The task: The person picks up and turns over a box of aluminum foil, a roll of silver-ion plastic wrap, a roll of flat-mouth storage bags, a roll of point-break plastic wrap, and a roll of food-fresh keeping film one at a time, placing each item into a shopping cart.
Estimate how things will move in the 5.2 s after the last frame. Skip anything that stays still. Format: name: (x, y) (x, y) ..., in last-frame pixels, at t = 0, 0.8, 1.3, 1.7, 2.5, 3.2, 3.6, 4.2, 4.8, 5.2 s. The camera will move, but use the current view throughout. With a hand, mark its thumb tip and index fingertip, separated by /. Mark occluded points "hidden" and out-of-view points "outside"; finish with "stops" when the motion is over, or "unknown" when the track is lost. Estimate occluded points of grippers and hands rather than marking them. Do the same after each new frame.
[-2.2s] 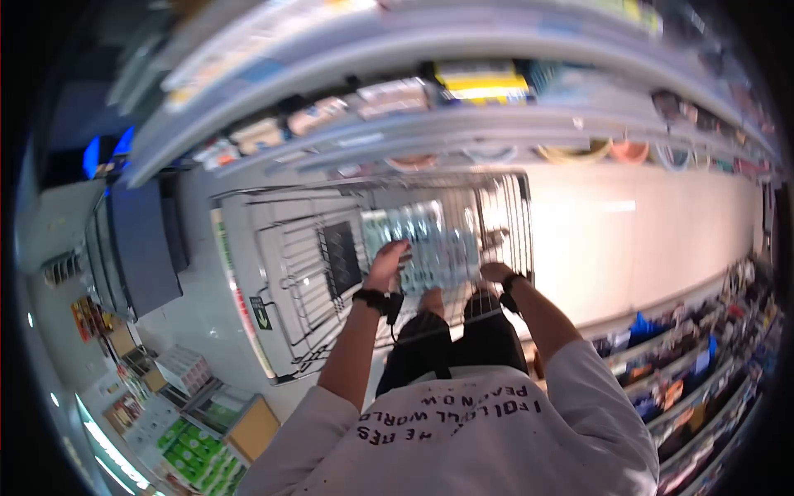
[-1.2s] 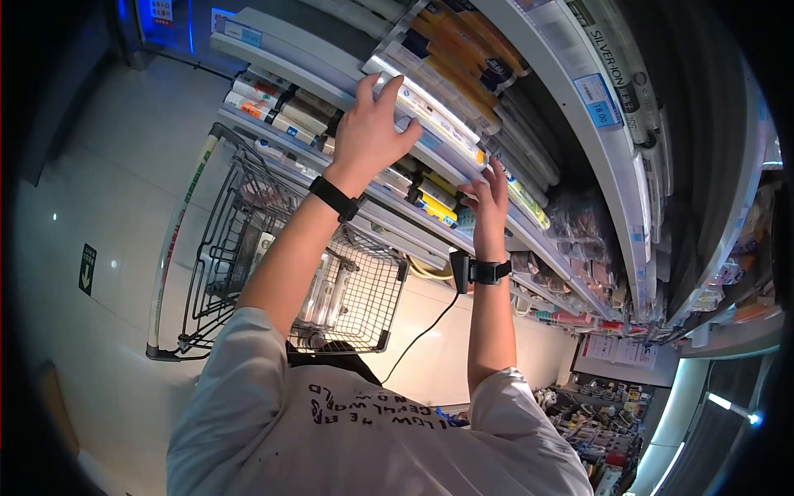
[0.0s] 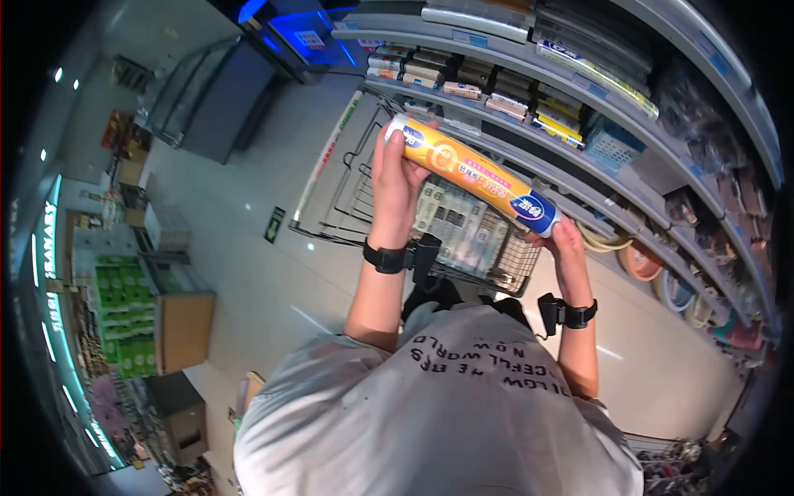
orange and blue roll of food storage bags: (473, 175) (510, 227) (502, 302) (546, 202) (492, 216) (511, 229) (512, 233) (501, 230) (501, 221) (490, 222)
left hand: (391, 131)/(410, 116) (525, 213)/(497, 147) (526, 282)/(523, 216) (453, 233)/(446, 220) (483, 229)/(469, 180) (496, 259)/(492, 191) (496, 265)/(495, 195) (428, 207)/(448, 187) (430, 201)/(449, 187) (422, 210)/(430, 184)
right hand: (555, 222)/(536, 215) (572, 257)/(579, 225) (525, 288)/(524, 250) (581, 215)/(603, 192) (546, 258)/(552, 221) (562, 247)/(576, 222) (565, 250)/(578, 225) (560, 262)/(558, 236) (558, 256)/(557, 230) (557, 245)/(545, 230)

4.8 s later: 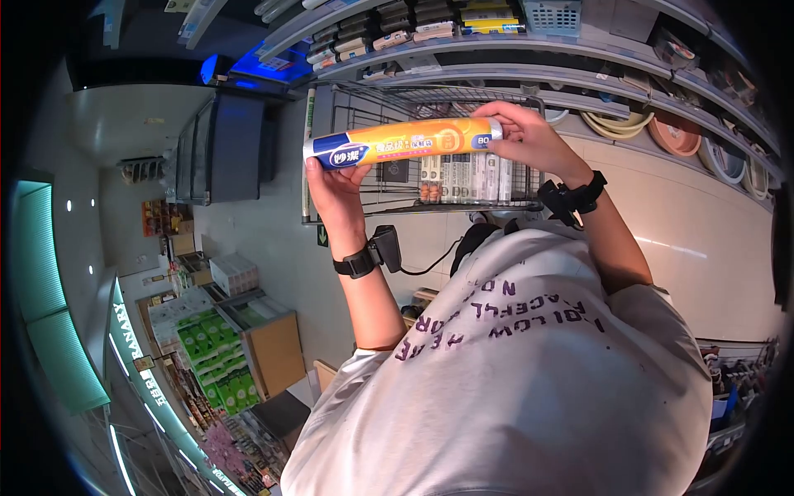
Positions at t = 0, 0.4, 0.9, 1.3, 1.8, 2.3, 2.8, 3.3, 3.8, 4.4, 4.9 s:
orange and blue roll of food storage bags: (403, 140) (391, 146) (376, 159) (373, 158) (375, 161) (379, 159) (387, 153) (465, 148) (515, 151) (514, 165) (501, 159)
left hand: (305, 160)/(332, 138) (309, 169)/(323, 144) (300, 176)/(314, 158) (303, 176)/(309, 153) (303, 177)/(308, 153) (312, 178)/(314, 153) (320, 165)/(330, 149) (457, 141)/(460, 147) (517, 162)/(512, 162) (506, 171)/(502, 170) (394, 103)/(403, 105)
right hand: (492, 146)/(475, 118) (476, 133)/(463, 125) (456, 151)/(444, 143) (458, 151)/(442, 137) (462, 143)/(455, 155) (466, 133)/(458, 154) (463, 152)/(459, 155) (480, 181)/(489, 193) (511, 170)/(520, 171) (513, 172)/(523, 171) (498, 146)/(500, 140)

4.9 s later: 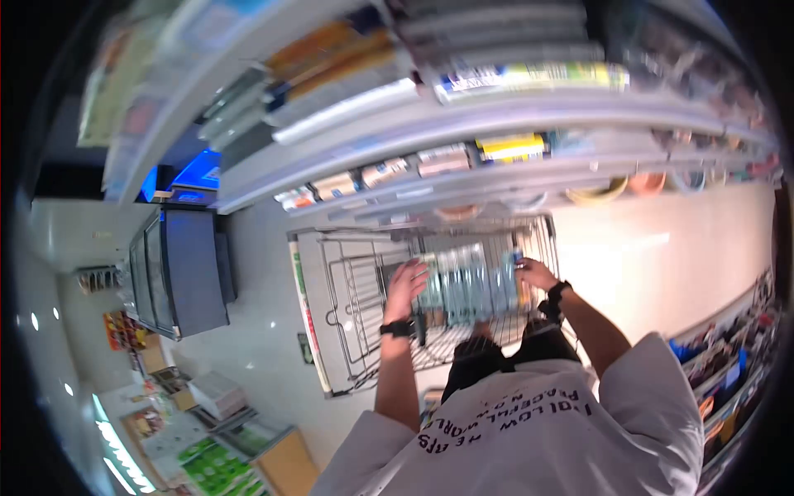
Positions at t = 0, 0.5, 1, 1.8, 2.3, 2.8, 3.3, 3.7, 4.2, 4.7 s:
orange and blue roll of food storage bags: (341, 94) (341, 94) (318, 111) (501, 356) (508, 373) (392, 425) (415, 386) (437, 369) (423, 374) (409, 389)
left hand: (412, 265)/(418, 260) (253, 176)/(249, 153) (240, 206)/(232, 180) (436, 406)/(419, 370) (445, 425)/(426, 381) (346, 465)/(331, 442) (350, 402)/(344, 368) (369, 393)/(364, 345) (346, 390)/(347, 358) (334, 403)/(341, 380)
right hand: (516, 276)/(513, 266) (406, 109)/(403, 76) (398, 132)/(407, 102) (577, 354)/(566, 325) (579, 382)/(576, 353) (453, 417)/(434, 393) (477, 398)/(468, 372) (500, 380)/(495, 359) (494, 381)/(486, 362) (482, 388)/(471, 377)

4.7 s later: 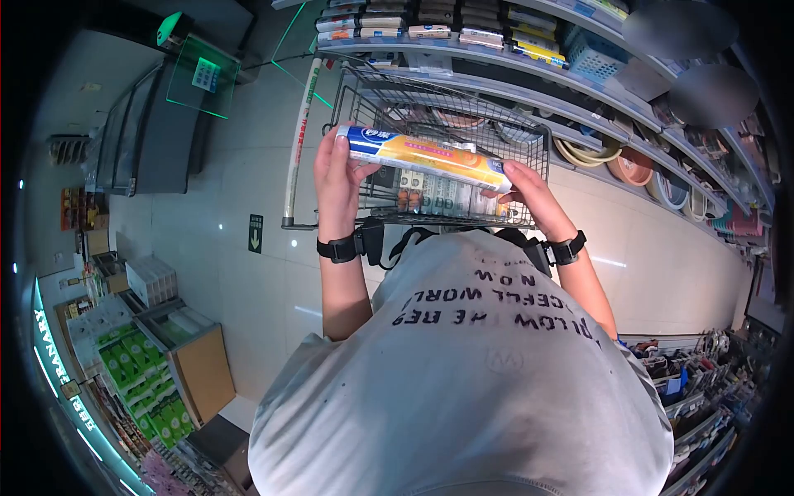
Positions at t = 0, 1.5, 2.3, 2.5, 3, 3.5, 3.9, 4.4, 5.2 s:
orange and blue roll of food storage bags: (424, 156) (440, 164) (467, 168) (493, 171) (509, 176) (503, 186) (513, 190) stops
wire shopping cart: (424, 159) (424, 159) (424, 159) (424, 159) (424, 159) (424, 159) (424, 159) (424, 159) (461, 156)
left hand: (340, 135)/(352, 124) (361, 130)/(373, 123) (426, 132)/(424, 132) (487, 148)/(481, 150) (523, 191)/(511, 189) (518, 196)/(508, 194) (480, 153)/(471, 148) (285, 141)/(272, 140) (328, 136)/(317, 149)
right hand: (508, 164)/(489, 169) (526, 167)/(506, 205) (514, 201)/(510, 194) (518, 214)/(519, 209) (518, 206)/(523, 209) (503, 223)/(505, 218) (509, 242)/(501, 241) (498, 224)/(499, 225) (527, 191)/(521, 192)

